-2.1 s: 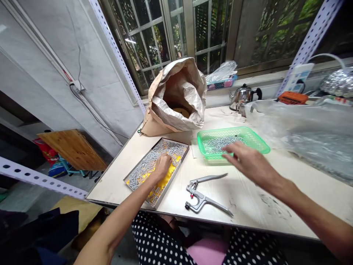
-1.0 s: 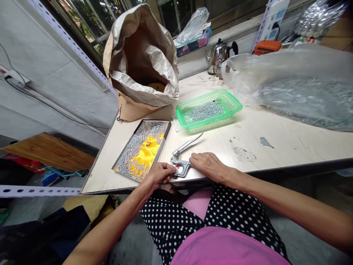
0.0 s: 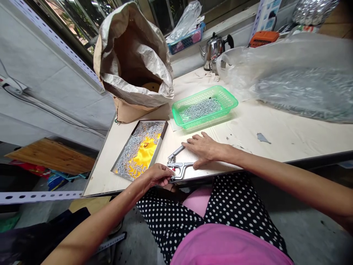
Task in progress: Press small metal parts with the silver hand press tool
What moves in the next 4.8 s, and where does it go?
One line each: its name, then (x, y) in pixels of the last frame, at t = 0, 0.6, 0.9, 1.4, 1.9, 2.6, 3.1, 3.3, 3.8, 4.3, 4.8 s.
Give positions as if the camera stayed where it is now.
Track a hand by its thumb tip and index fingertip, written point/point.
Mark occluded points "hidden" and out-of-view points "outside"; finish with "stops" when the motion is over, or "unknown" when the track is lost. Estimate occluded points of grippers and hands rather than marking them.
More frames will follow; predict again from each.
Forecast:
silver hand press pliers: (181, 163) (181, 163) (189, 162) (191, 156) (190, 153) (183, 159) (178, 163) (178, 164) (179, 162) stops
left hand: (179, 175)/(171, 178) (175, 168)/(172, 171) (194, 165)/(191, 151) (193, 158)/(190, 154) (194, 159)/(193, 150) (209, 179)/(203, 164) (207, 181)/(203, 165) (163, 152)/(166, 148) (149, 139)/(151, 141) (143, 149)/(147, 150) (169, 167)/(169, 170)
right hand: (195, 169)/(183, 146) (193, 164)/(182, 150) (193, 165)/(184, 145) (196, 156)/(197, 152) (196, 156)/(197, 146) (173, 170)/(174, 170) (156, 146)/(155, 147) (177, 101)/(175, 96) (189, 166)/(185, 164) (187, 164)/(187, 164) (188, 164)/(190, 164)

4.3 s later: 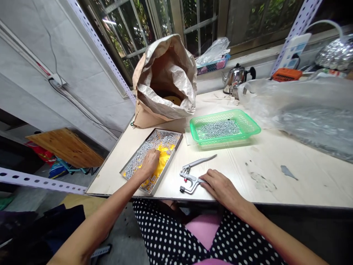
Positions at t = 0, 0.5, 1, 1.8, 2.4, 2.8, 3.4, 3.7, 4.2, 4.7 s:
silver hand press pliers: (194, 177) (194, 177) (195, 177) (196, 179) (196, 179) (197, 179) (198, 180) (206, 182) (207, 173) (194, 176)
left hand: (157, 156)/(159, 158) (183, 181)/(182, 185) (187, 182)/(182, 187) (192, 190)/(181, 195) (194, 190)/(182, 193) (195, 190)/(183, 193) (194, 184)/(189, 177) (210, 190)/(210, 170) (210, 176)/(205, 175) (223, 203)/(222, 186)
right hand: (202, 182)/(201, 182) (202, 182)/(204, 183) (203, 182)/(204, 183) (203, 187)/(201, 178) (202, 169)/(202, 160) (211, 187)/(201, 161) (210, 183)/(202, 167) (211, 189)/(207, 165) (211, 173)/(211, 174) (213, 161)/(214, 163)

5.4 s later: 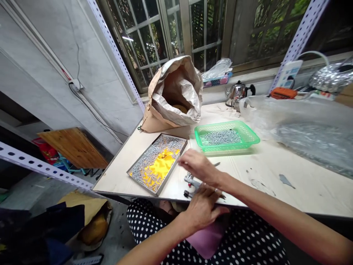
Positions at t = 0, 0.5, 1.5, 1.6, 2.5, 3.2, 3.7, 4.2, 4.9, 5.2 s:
silver hand press pliers: (195, 183) (197, 179) (199, 179) (199, 179) (200, 181) (201, 178) (211, 175) (212, 169) (198, 175) (195, 175)
left hand: (225, 208)/(223, 191) (171, 154)/(172, 157) (192, 180)/(189, 185) (192, 181)/(188, 186) (195, 188)/(186, 193) (193, 185)/(187, 189) (209, 184)/(211, 170) (211, 176)/(210, 168) (225, 211)/(229, 206) (168, 160)/(169, 164)
right hand: (181, 162)/(179, 163) (204, 176)/(205, 177) (209, 186)/(211, 189) (209, 186)/(211, 189) (210, 189)/(208, 166) (211, 188)/(203, 170) (217, 188)/(218, 172) (217, 178)/(216, 167) (188, 182)/(191, 184) (189, 155)/(188, 157)

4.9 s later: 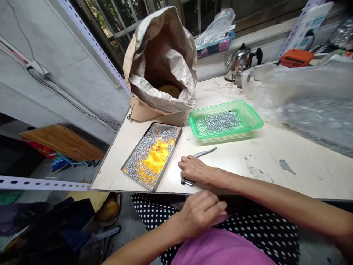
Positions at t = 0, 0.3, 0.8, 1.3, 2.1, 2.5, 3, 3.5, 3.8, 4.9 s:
left hand: (222, 210)/(225, 204) (160, 156)/(162, 159) (164, 156)/(165, 159) (164, 158)/(166, 162) (188, 173)/(184, 177) (191, 175)/(182, 180) (193, 179)/(182, 182) (194, 184)/(183, 188) (189, 182)/(182, 188) (207, 181)/(208, 169)
right hand: (183, 177)/(187, 178) (182, 151)/(182, 152) (198, 172)/(199, 173) (204, 174)/(202, 175) (205, 173)/(201, 175) (206, 174)/(202, 176) (205, 176)/(201, 176) (208, 182)/(200, 157) (207, 179)/(200, 161) (211, 177)/(211, 165)

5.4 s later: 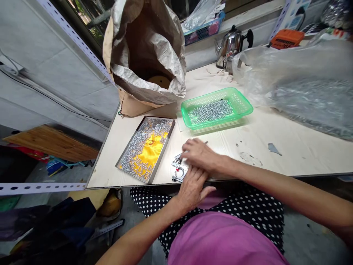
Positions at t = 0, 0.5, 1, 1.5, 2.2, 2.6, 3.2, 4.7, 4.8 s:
silver hand press pliers: (183, 168) (182, 167) (183, 165) (189, 160) (191, 159) (191, 159) (191, 161) stops
left hand: (216, 190)/(214, 173) (151, 165)/(152, 164) (153, 161)/(154, 163) (184, 167)/(181, 167) (190, 168)/(182, 168) (192, 170)/(183, 170) (187, 168)/(184, 168) (219, 179)/(218, 164) (221, 182)/(219, 167)
right hand: (186, 159)/(185, 159) (170, 161)/(172, 163) (192, 165)/(194, 164) (201, 158)/(201, 161) (200, 159)/(200, 160) (203, 165)/(192, 143) (202, 163)/(200, 151) (210, 145)/(210, 145) (208, 141)/(209, 143)

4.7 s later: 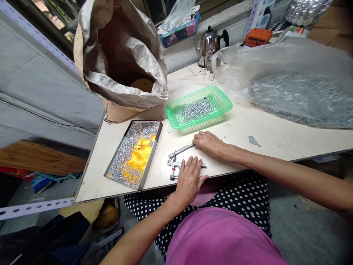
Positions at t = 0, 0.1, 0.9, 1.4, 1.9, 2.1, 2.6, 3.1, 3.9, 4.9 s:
silver hand press pliers: (181, 161) (181, 162) (172, 166) (171, 164) (178, 163) (178, 163) (181, 160) stops
left hand: (207, 177)/(205, 162) (209, 179)/(205, 165) (143, 146)/(145, 150) (146, 147)/(148, 148) (165, 174)/(167, 173) (161, 165)/(162, 167) (170, 164)/(171, 166) (176, 170)/(172, 174) (179, 170)/(174, 177) (179, 171)/(175, 178)
right hand: (196, 144)/(196, 144) (194, 140)/(195, 142) (166, 177)/(169, 177) (162, 171)/(163, 172) (162, 133)/(161, 132) (181, 114)/(181, 114) (193, 167)/(192, 167) (197, 162)/(193, 165) (197, 162)/(193, 165) (192, 164)/(190, 149)

